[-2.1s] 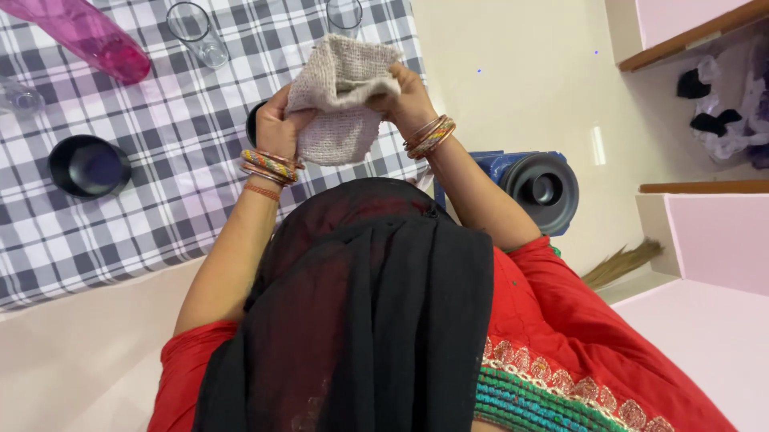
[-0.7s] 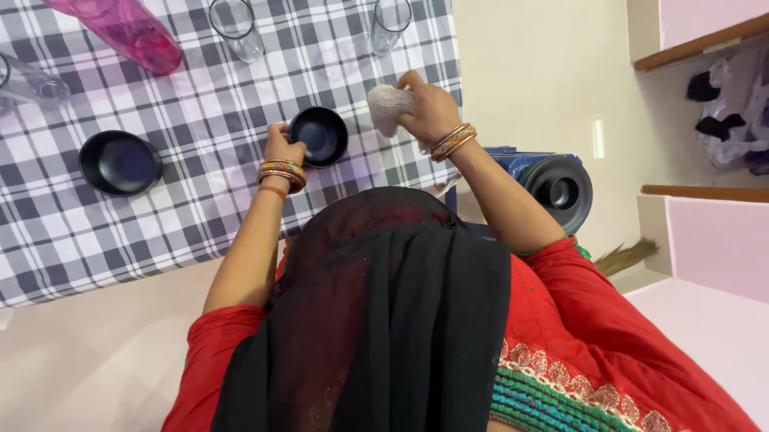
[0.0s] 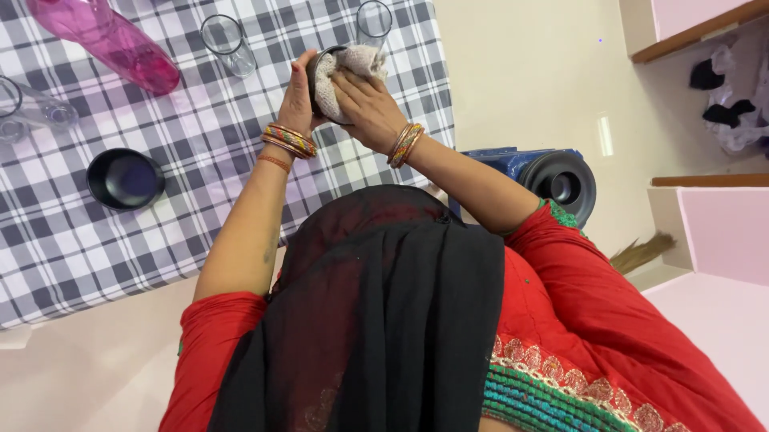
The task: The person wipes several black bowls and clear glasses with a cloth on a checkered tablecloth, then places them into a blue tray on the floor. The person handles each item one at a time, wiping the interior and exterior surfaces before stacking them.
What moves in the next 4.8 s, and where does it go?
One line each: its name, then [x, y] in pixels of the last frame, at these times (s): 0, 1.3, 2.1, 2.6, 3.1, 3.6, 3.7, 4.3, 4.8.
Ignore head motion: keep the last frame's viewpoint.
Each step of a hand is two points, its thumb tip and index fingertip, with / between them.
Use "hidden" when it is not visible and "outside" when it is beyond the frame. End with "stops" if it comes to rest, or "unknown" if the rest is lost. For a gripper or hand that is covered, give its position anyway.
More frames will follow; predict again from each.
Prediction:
beige knitted cloth: [342, 78] [366, 98] [297, 73] [323, 60] [348, 62] [363, 137] [361, 129] [356, 111] [384, 124]
black bowl: [329, 84] [331, 77] [295, 111] [314, 105] [334, 99] [340, 93] [330, 88] [302, 95] [352, 116]
left hand: [284, 63]/[317, 47] [290, 54]/[316, 52] [281, 113]/[286, 83] [301, 107]/[303, 80] [338, 134]/[336, 118] [336, 132]/[349, 121] [332, 129]/[342, 115] [284, 128]/[280, 101] [298, 113]/[324, 93]
right hand: [342, 125]/[332, 79] [346, 111]/[341, 85] [299, 127]/[274, 82] [277, 139]/[268, 119] [325, 17]/[304, 29] [364, 52]/[328, 66] [368, 58]/[329, 71] [371, 63]/[339, 74] [364, 134]/[355, 90]

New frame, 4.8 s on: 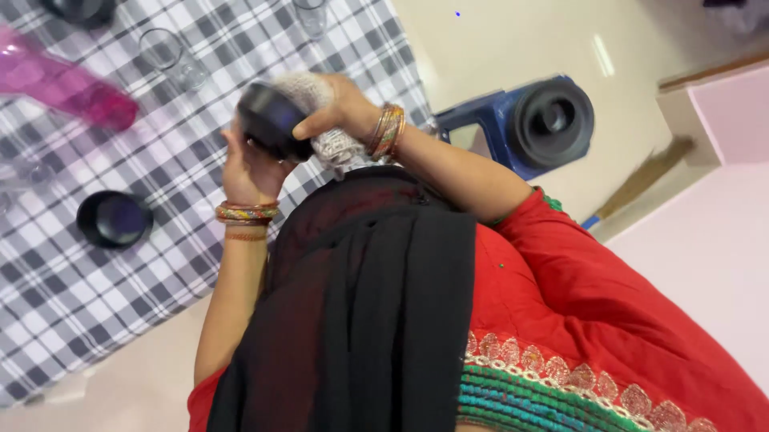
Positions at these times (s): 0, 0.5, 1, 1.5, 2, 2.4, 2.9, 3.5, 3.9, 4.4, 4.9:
beige knitted cloth: [320, 115] [381, 99] [489, 79] [484, 69] [511, 85] [446, 137] [269, 140] [161, 163] [156, 125] [228, 132] [205, 171]
black bowl: [275, 121] [369, 87] [494, 57] [486, 47] [518, 125] stops
black bowl: [114, 218] [114, 218] [114, 218] [114, 218] [114, 218] [114, 218] outside [110, 190] [125, 182] [136, 147] [133, 200]
left hand: [227, 132]/[251, 101] [295, 157]/[296, 144] [324, 165]/[325, 157] [324, 165]/[323, 157] [319, 155]/[321, 149] [303, 181]/[309, 174] [96, 224]/[58, 221] [177, 181]/[175, 166] [202, 166]/[204, 153] [205, 159]/[200, 153] [129, 171]/[145, 135]
right hand: [300, 134]/[277, 89] [370, 116]/[371, 80] [470, 88]/[479, 65] [468, 77]/[470, 57] [499, 81]/[524, 71] [434, 138]/[451, 118] [265, 153]/[251, 127] [183, 204]/[137, 140] [124, 122]/[98, 96] [201, 82]/[189, 98] [206, 199]/[157, 147]

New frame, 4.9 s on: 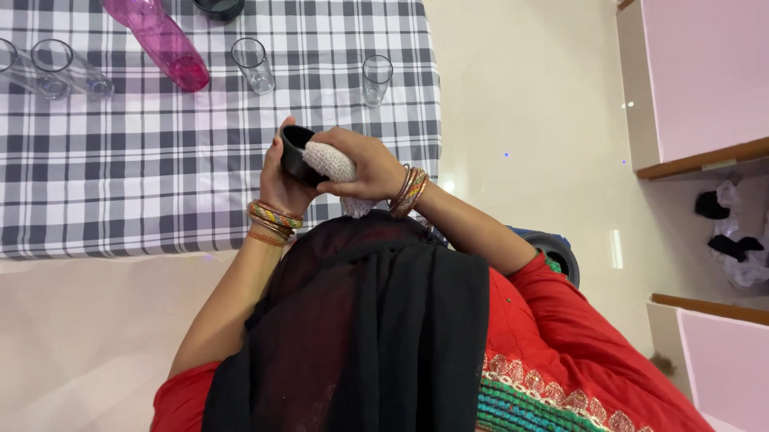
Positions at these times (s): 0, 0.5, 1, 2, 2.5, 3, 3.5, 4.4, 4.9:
beige knitted cloth: [334, 166] [345, 152] [334, 149] [337, 160] [340, 140] [366, 119] [333, 126] [361, 89] [385, 100]
black bowl: [304, 155] [310, 144] [311, 133] [316, 139] [314, 147] [318, 144] [333, 140] [364, 133] [341, 122]
left hand: [273, 139]/[294, 122] [291, 140]/[298, 110] [304, 142]/[294, 108] [293, 119]/[317, 110] [282, 118]/[323, 122] [264, 130]/[292, 120] [319, 143]/[326, 118] [354, 180]/[360, 154] [285, 132]/[290, 106]
right hand: [321, 186]/[315, 132] [306, 167]/[305, 123] [323, 174]/[314, 118] [322, 180]/[321, 125] [335, 178]/[311, 164] [354, 134]/[364, 89] [307, 188]/[289, 156] [384, 88]/[363, 76] [369, 118]/[367, 87]

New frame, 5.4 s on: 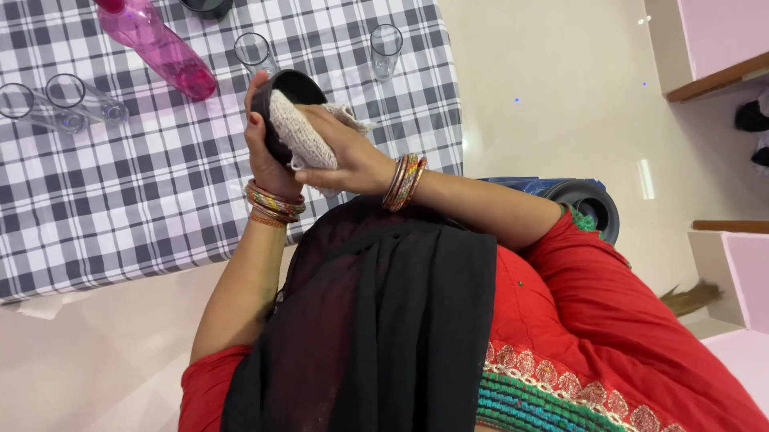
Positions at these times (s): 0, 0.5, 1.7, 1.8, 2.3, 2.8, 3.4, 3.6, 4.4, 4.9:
beige knitted cloth: [305, 134] [305, 115] [318, 144] [325, 139] [351, 133] [314, 109] [350, 96] [370, 145] [428, 175] [503, 176]
black bowl: [290, 115] [280, 111] [296, 124] [296, 128] [314, 141] [311, 118] [341, 106] [347, 106] [391, 148] [481, 155]
left hand: [251, 118]/[261, 73] [266, 124]/[265, 89] [250, 115]/[284, 105] [253, 114]/[284, 103] [267, 110]/[291, 103] [265, 120]/[297, 105] [335, 133]/[334, 137] [334, 148]/[342, 124] [399, 165]/[397, 165] [410, 183]/[424, 169]
right hand: [300, 177]/[284, 112] [288, 141]/[287, 84] [312, 176]/[281, 128] [319, 171]/[285, 139] [339, 164]/[326, 116] [325, 147]/[305, 105] [339, 72]/[323, 54] [370, 80]/[345, 87] [426, 156]/[432, 133] [513, 160]/[519, 160]

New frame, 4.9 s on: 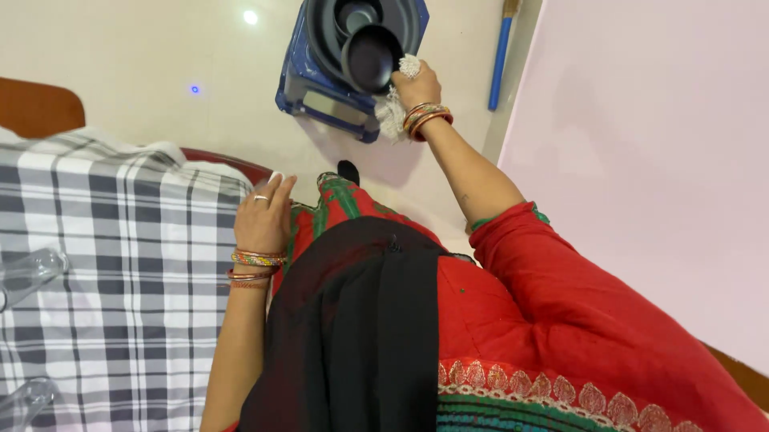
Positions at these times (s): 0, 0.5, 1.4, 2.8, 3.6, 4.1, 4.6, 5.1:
beige knitted cloth: [396, 96] [418, 23] [419, 34] [192, 163] [212, 136] [216, 126] [168, 187] [173, 209]
black bowl: [373, 59] [382, 28] [382, 56] [511, 35] stops
black bowl: hidden hidden hidden hidden outside outside [159, 199] [220, 231]
left hand: [288, 198]/[291, 176] [296, 197]/[305, 171] [304, 179]/[310, 157] outside outside outside [160, 228]/[148, 192] [197, 245]/[214, 230]
right hand: [395, 73]/[404, 63] [412, 23]/[430, 18] [405, 39]/[432, 29] [220, 196]/[157, 164] [222, 170]/[170, 138] [233, 144]/[182, 126] [196, 224]/[143, 187] [190, 258]/[161, 239]

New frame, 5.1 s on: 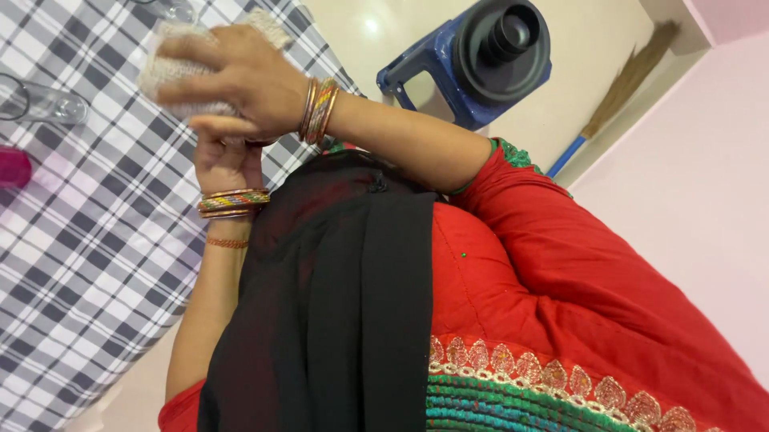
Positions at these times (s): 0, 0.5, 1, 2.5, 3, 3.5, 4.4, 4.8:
beige knitted cloth: [192, 66] [241, 86] [167, 117] [166, 128] [179, 133] [191, 158] [156, 147] [157, 123]
black bowl: [228, 130] [200, 120] [169, 142] [151, 142] [168, 140] [171, 137] [167, 154] [151, 145]
left hand: [203, 138]/[223, 129] [184, 148]/[180, 118] [129, 150]/[134, 97] [83, 137]/[134, 111] [102, 134]/[141, 114] [108, 141]/[143, 108] [106, 158]/[143, 119] [97, 154]/[127, 118]
right hand: [201, 127]/[172, 101] [230, 100]/[196, 67] [166, 144]/[140, 80] [194, 150]/[146, 167] [212, 154]/[167, 176] [210, 177]/[158, 154] [198, 201]/[138, 151] [199, 172]/[125, 163]

